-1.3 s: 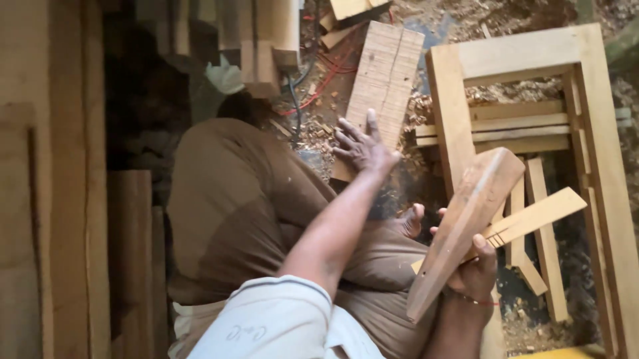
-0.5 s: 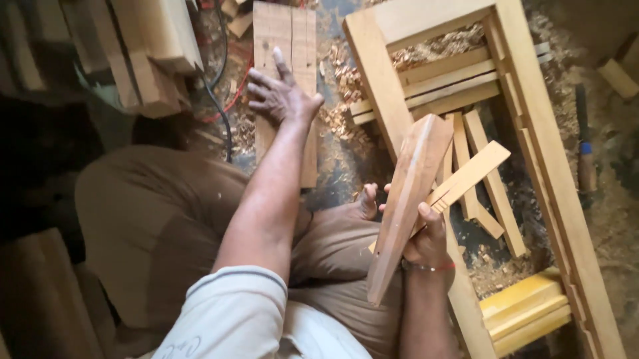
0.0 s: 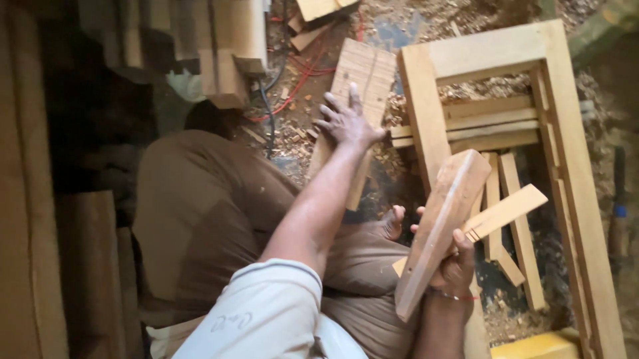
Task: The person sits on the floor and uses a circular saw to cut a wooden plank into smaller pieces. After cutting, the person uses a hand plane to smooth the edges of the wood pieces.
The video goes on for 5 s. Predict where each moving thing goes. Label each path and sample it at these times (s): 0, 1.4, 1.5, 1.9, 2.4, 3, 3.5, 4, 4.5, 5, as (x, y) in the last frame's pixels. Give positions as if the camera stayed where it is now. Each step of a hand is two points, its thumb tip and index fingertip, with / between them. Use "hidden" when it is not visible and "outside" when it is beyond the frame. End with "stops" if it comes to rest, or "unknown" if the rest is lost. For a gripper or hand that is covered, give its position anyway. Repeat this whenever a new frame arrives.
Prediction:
wide cracked wooden block: (352, 122) (365, 103) (365, 103) (365, 103) (365, 103) (349, 125) (344, 102) (361, 88) (362, 82) (381, 95)
tapered dark wooden mallet: (442, 227) (409, 129) (407, 133) (414, 133) (418, 133) (430, 196) (435, 170) (446, 164) (461, 151) (480, 161)
thin pale wood strip with pencil marks: (475, 227) (443, 114) (436, 110) (437, 105) (448, 102) (492, 195) (503, 127) (507, 139) (482, 152) (485, 160)
left hand: (386, 134)/(350, 82) (370, 83)/(363, 68) (363, 63)/(362, 59) (349, 54)/(350, 54) (338, 22)/(339, 23) (384, 128)/(360, 78) (371, 102)/(347, 59) (361, 104)/(334, 70) (353, 127)/(318, 84) (394, 210)/(394, 193)
right hand: (461, 235)/(439, 205) (439, 159)/(434, 141) (433, 168)/(429, 150) (436, 171)/(423, 157) (434, 174)/(430, 157) (436, 199)/(426, 184) (436, 187)/(426, 171) (441, 175)/(452, 167) (445, 163)/(476, 163) (422, 145)/(422, 145)

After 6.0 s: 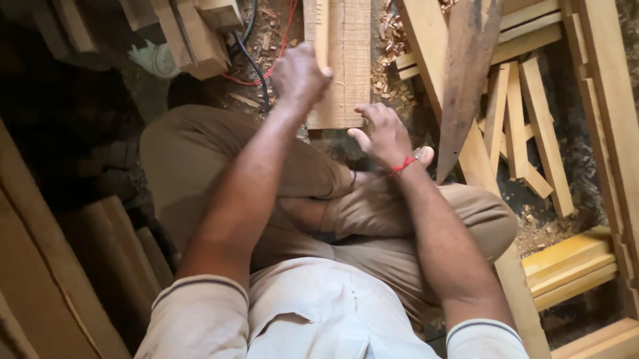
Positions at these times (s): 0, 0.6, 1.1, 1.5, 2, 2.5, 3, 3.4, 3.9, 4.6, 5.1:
thin pale wood strip with pencil marks: (323, 35) (312, 17) (299, 29) (313, 18) (329, 60) (329, 60) (333, 24) (341, 8) outside outside outside
left hand: (327, 73)/(313, 63) (335, 76)/(317, 66) (337, 55)/(316, 48) (339, 47)/(320, 41) (327, 160)/(313, 137) (310, 85)/(281, 36) (301, 63)/(254, 9) (294, 58)/(254, 3) (271, 54)/(249, 12) (296, 66)/(280, 9) (325, 101)/(322, 89)
right hand: (352, 129)/(359, 108) (353, 112)/(362, 94) (330, 134)/(332, 118) (281, 169)/(281, 156) (346, 146)/(349, 136) (514, 95)/(526, 86) (313, 64)/(341, 65) (341, 62)/(354, 67) (346, 61)/(362, 65) (346, 66)/(368, 63) (368, 75)/(387, 60)

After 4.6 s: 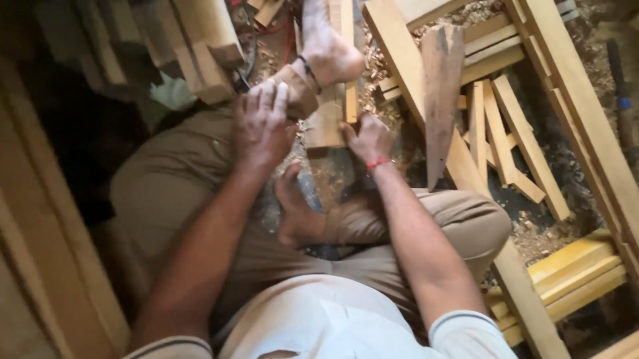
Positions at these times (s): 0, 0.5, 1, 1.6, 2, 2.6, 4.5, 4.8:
thin pale wood strip with pencil marks: (348, 58) (359, 63) (359, 63) (352, 55) (355, 55) (355, 30) hidden hidden
wooden-handled chisel: hidden hidden hidden (283, 162) (317, 163) (365, 118) hidden (403, 113)
left hand: (296, 126)/(283, 82) (322, 153)/(319, 142) (283, 133)/(273, 124) (297, 178)/(281, 163) (329, 187)/(313, 154) (393, 185)/(358, 91) unknown
right hand: (341, 124)/(361, 121) (360, 132)/(377, 119) (358, 125)/(374, 111) (336, 116)/(356, 111) (338, 118)/(354, 115) (344, 128)/(351, 122) (424, 162)/(446, 139) (419, 169)/(462, 129)

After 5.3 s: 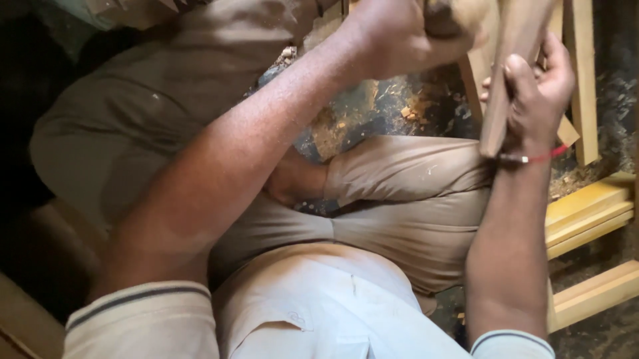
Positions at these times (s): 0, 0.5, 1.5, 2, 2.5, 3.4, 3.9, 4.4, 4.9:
tapered dark wooden mallet: (514, 55) (620, 141) (508, 63) (580, 62) (581, 44) outside outside (550, 51) (612, 70)
wooden-handled chisel: (451, 17) (437, 20) (411, 37) (432, 68) outside (471, 19) (472, 10) (452, 21) (454, 15)
left hand: (465, 38)/(461, 18) (466, 48)/(436, 41) (440, 63)/(453, 1) (448, 84)/(454, 45) (472, 46)/outside (482, 60)/outside (479, 51)/outside (466, 56)/(477, 7) (462, 53)/(474, 14)
right hand: (512, 69)/(539, 34) (593, 141)/(630, 101) (537, 134)/(608, 67) (547, 134)/outside (563, 123)/outside (553, 148)/outside (568, 129)/(635, 107) (559, 129)/outside (544, 133)/outside

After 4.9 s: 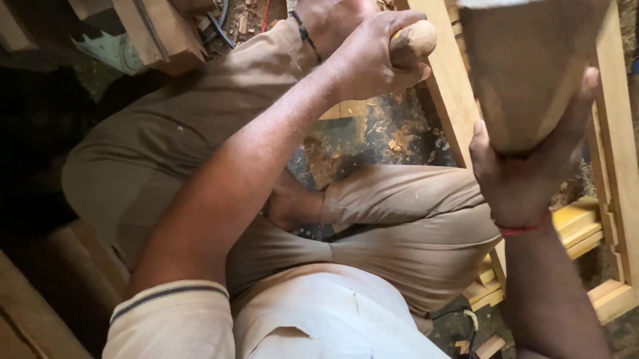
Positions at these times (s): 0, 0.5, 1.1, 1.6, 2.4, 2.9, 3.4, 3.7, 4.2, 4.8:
tapered dark wooden mallet: (527, 70) (518, 65) (542, 59) (570, 76) (564, 110) (487, 54) (513, 56) (511, 57) (507, 60) (532, 91)
wooden-handled chisel: (409, 44) (422, 42) (411, 29) (417, 46) (416, 31) (398, 39) (402, 39) (392, 31) (404, 44) (402, 46)
left hand: (419, 72)/(425, 43) (434, 70)/(443, 17) (425, 58)/(425, 11) (426, 71)/(430, 21) (426, 56)/(419, 35) (423, 56)/(425, 37) (408, 65)/(413, 32) (413, 58)/(403, 46) (413, 68)/(401, 47) (404, 72)/(395, 52)
right hand: (492, 128)/(568, 87) (489, 136)/(578, 92) (494, 132)/(586, 85) (521, 126)/(556, 94) (533, 111)/(546, 88) (500, 101)/(528, 61) (506, 122)/(546, 67) (533, 154)/(573, 112) (495, 120)/(536, 59) (497, 124)/(511, 99)

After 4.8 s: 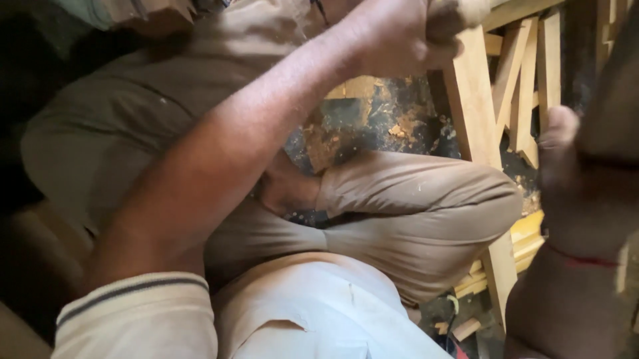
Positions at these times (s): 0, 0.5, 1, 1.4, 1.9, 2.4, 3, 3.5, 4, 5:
tapered dark wooden mallet: (611, 100) (556, 67) (528, 73) (479, 73) (463, 68) (399, 189) (332, 174) stops
thin pale wood strip with pencil marks: (354, 63) (354, 63) (354, 63) (354, 63) (354, 63) (354, 63) outside outside (333, 8) hidden
wooden-handled chisel: (454, 17) (439, 25) (434, 54) (396, 60) (344, 68) (284, 77) (443, 124) (457, 121) (448, 130) outside
left hand: (450, 50)/(444, 23) (432, 59)/(441, 40) (434, 72)/(457, 46) (421, 81)/(443, 46) (397, 80)/(409, 56) (317, 57)/(297, 55) (352, 60)/(320, 44) (352, 32)/(319, 3) (343, 36)/(334, 36) outside
right hand: (545, 125)/(571, 99) (527, 138)/(585, 84) (527, 141)/(575, 103) (493, 141)/(556, 91) (486, 141)/(537, 86) (396, 204)/(408, 161) (416, 167)/(409, 143) (429, 147)/(426, 128) (426, 154)/(421, 134) (478, 73)/(486, 38)

